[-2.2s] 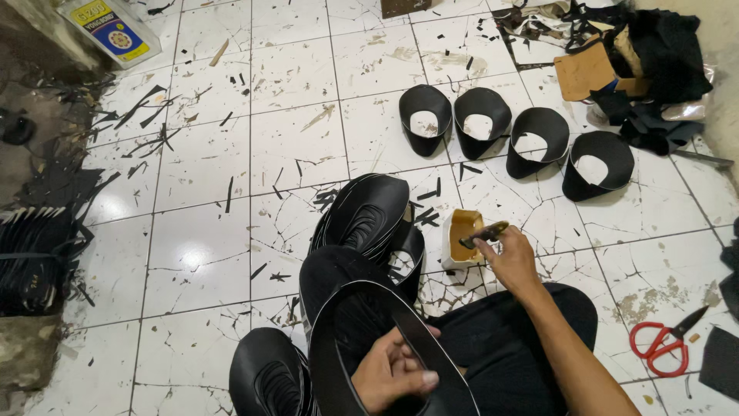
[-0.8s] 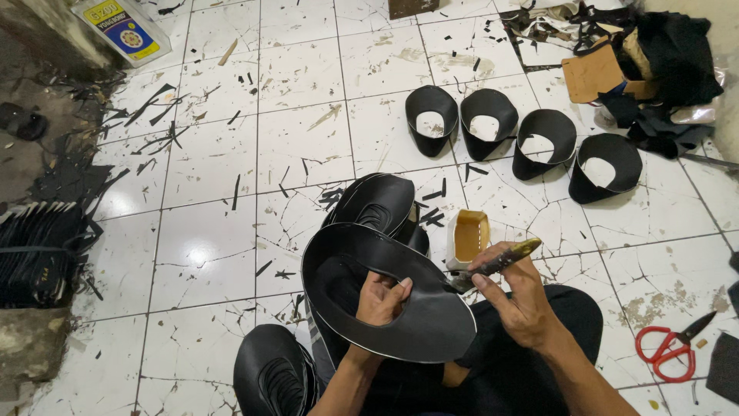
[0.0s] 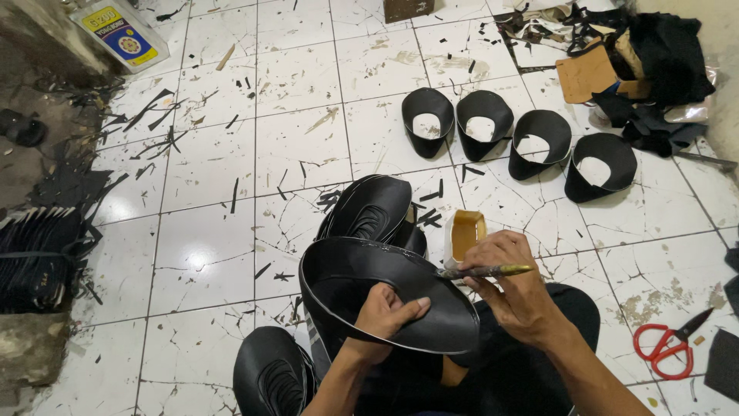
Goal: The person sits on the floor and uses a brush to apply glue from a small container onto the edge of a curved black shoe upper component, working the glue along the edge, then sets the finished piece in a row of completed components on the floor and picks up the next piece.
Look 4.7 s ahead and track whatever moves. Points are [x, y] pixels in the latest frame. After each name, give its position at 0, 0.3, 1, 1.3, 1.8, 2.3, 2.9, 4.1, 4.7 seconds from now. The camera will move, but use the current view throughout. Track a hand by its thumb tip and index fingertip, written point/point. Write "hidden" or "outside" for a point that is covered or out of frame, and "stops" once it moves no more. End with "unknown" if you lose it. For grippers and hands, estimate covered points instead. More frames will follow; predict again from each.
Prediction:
glue brush: [485, 272] [504, 286] [478, 233] [507, 236] [492, 250] [520, 255] [500, 274] [471, 303] [465, 214]
black shoe upper: [389, 296] [366, 291] [362, 315] [368, 309] [369, 309] [388, 310] [378, 297] [383, 280] [388, 191]
left hand: [427, 300]/[421, 297] [403, 280]/[404, 277] [409, 289]/[392, 303] [411, 287]/[407, 301] [412, 283]/[410, 305] [421, 287]/[414, 288] [415, 275]/[406, 295] [381, 239]/[388, 261] [384, 195]/[386, 185]
right hand: [467, 281]/[464, 268] [479, 289]/[480, 282] [466, 237]/[473, 231] [486, 247]/[485, 238] [476, 264]/[468, 260] [495, 262]/[489, 254] [472, 275]/[474, 263] [462, 325]/[461, 320] [418, 245]/[471, 191]

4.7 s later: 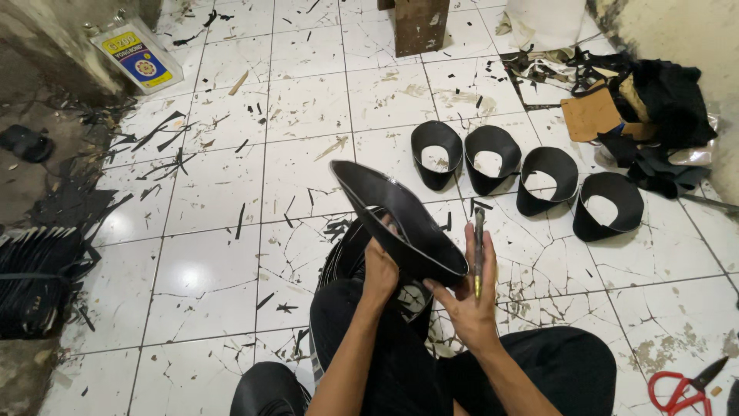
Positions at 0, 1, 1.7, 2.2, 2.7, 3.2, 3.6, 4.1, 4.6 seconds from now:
glue brush: [478, 252] [409, 151] [520, 266] [564, 298] [520, 292] [508, 273] [500, 269] [483, 280] [499, 293]
black shoe upper: [400, 225] [380, 148] [388, 154] stops
black shoe upper: hidden [391, 255] [444, 286] [482, 304] [391, 348] [409, 335] [383, 315] [386, 310] [381, 301]
left hand: [394, 227]/[395, 216] [416, 274]/[402, 257] [399, 269]/[410, 262] [460, 340]/[464, 326] [432, 298]/[436, 284] [458, 319]/[444, 278] [425, 317]/[417, 284] [422, 313]/[419, 283] [417, 310]/[421, 281]
right hand: [429, 282]/[484, 229] [370, 174]/[419, 123] [491, 277]/[513, 246] [538, 320]/[574, 261] [481, 313]/[517, 266] [475, 306]/[510, 252] [482, 262]/[484, 253] [464, 281]/[472, 276] [490, 296]/[494, 292]

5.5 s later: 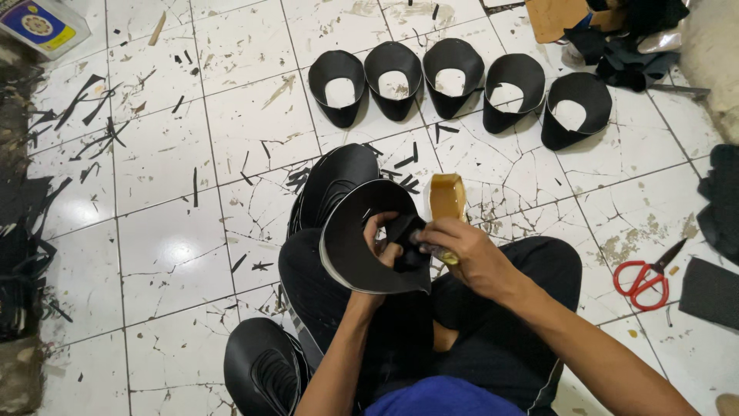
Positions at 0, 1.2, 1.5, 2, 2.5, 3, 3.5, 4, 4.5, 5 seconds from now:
glue brush: [436, 248] [450, 237] [445, 232] [437, 247] [447, 251] [449, 211] [463, 202] [462, 201] [474, 226] [458, 225]
black shoe upper: [374, 238] [405, 278] [389, 247] [377, 252] [369, 268] [378, 269] [396, 277] [362, 254] [360, 228] [400, 240]
left hand: [399, 249]/[397, 215] [397, 240]/[389, 208] [401, 253]/[385, 209] [406, 252]/[390, 215] [395, 244]/[394, 212] [409, 240]/[379, 227] [391, 237]/[400, 249] [390, 238]/[382, 262] [409, 249]/[420, 252] [410, 247]/[411, 260]
right hand: [427, 252]/[416, 236] [434, 251]/[422, 234] [436, 248]/[430, 234] [430, 255]/[424, 240] [436, 269]/[431, 255] [431, 250]/[446, 194] [447, 204]/[449, 192] [449, 205]/[455, 201] [455, 234]/[453, 223] [445, 233]/[443, 220]

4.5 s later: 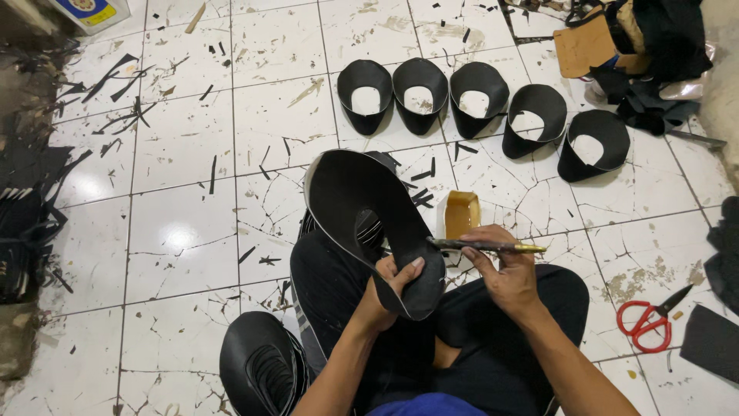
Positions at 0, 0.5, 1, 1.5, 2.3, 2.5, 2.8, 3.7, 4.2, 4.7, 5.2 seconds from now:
glue brush: [487, 245] [472, 242] [472, 253] [466, 256] [473, 219] [481, 225] [477, 248] [462, 249] [477, 249] [472, 222] [469, 229]
black shoe upper: [374, 233] [410, 251] [420, 318] [418, 317] [386, 318] [380, 319] [402, 312] [400, 307] [407, 269] [407, 274] [396, 268]
left hand: [421, 260]/[431, 265] [420, 259]/[419, 272] [403, 246]/[407, 252] [401, 239]/[401, 247] [388, 246]/[393, 243] [383, 242]/[395, 240] [399, 246]/[408, 241] [392, 246]/[395, 239] [412, 253]/[410, 248] [417, 264]/[417, 251] [410, 254]/[409, 248]
right hand: [467, 251]/[466, 240] [458, 249]/[459, 236] [457, 263]/[460, 252] [452, 264]/[455, 253] [461, 220]/[467, 216] [467, 230]/[474, 230] [454, 252]/[454, 240] [454, 264]/[450, 263] [446, 271]/[460, 232] [449, 233]/[449, 220] [455, 238]/[452, 227]

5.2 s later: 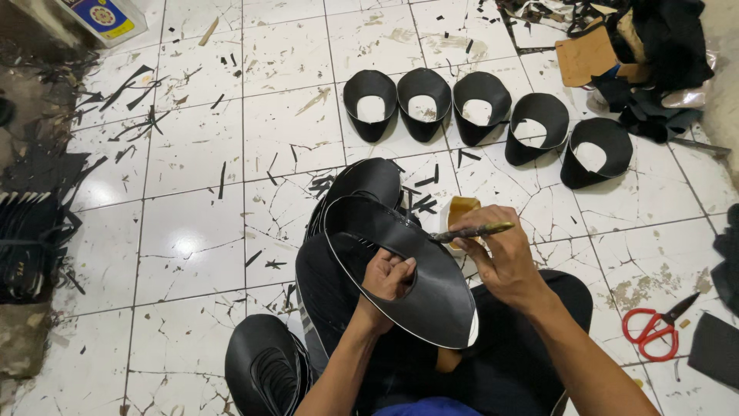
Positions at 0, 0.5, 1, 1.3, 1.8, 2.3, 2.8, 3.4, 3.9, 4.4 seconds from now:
glue brush: [471, 232] [479, 233] [497, 211] [471, 230] [498, 211] [476, 228] [512, 219] [499, 242] [503, 220] [474, 221]
black shoe upper: [400, 272] [387, 266] [360, 272] [364, 269] [381, 266] [372, 266] [355, 286] [378, 318] [371, 290] [354, 281]
left hand: [413, 258]/[412, 252] [399, 256]/[405, 257] [405, 269]/[403, 260] [401, 263]/[399, 277] [410, 262]/[392, 292] [400, 260]/[388, 295] [403, 267]/[398, 292] [402, 258]/[399, 232] [394, 250]/[403, 251] [401, 273]/[400, 272]
right hand: [458, 242]/[455, 230] [460, 247]/[459, 236] [477, 224]/[477, 214] [458, 231]/[459, 226] [479, 223]/[474, 222] [462, 243]/[458, 237] [491, 236]/[481, 231] [471, 247]/[470, 238] [480, 226]/[476, 221] [462, 224]/[467, 218]

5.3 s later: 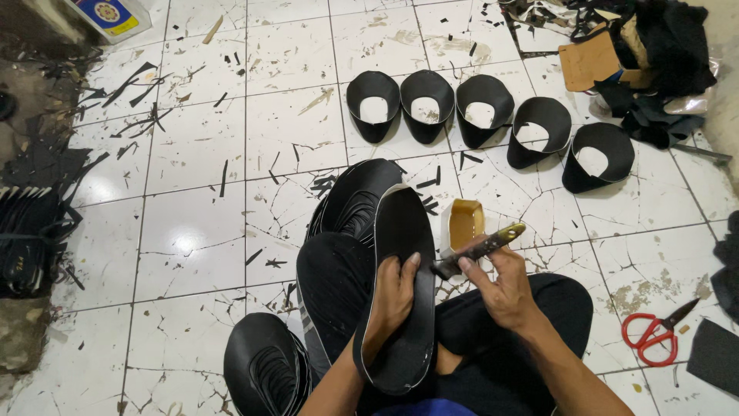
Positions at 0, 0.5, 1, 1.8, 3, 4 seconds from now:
glue brush: [478, 251] [481, 258] [480, 283] [482, 256] [350, 97] [516, 229]
black shoe upper: [398, 289] [397, 271] [380, 259] [344, 249] [313, 94] [317, 112]
black shoe upper: hidden hidden hidden hidden [373, 222] [412, 222]
left hand: [416, 255]/[406, 275] [406, 251]/[394, 246] [391, 237]/[389, 242] [369, 219]/[365, 225] [408, 237]/[396, 221] [371, 210]/[382, 208]
right hand: [463, 263]/[457, 257] [458, 264]/[456, 251] [459, 290]/[455, 282] [450, 282]/[473, 232] [324, 112]/[362, 57] [483, 243]/[528, 216]

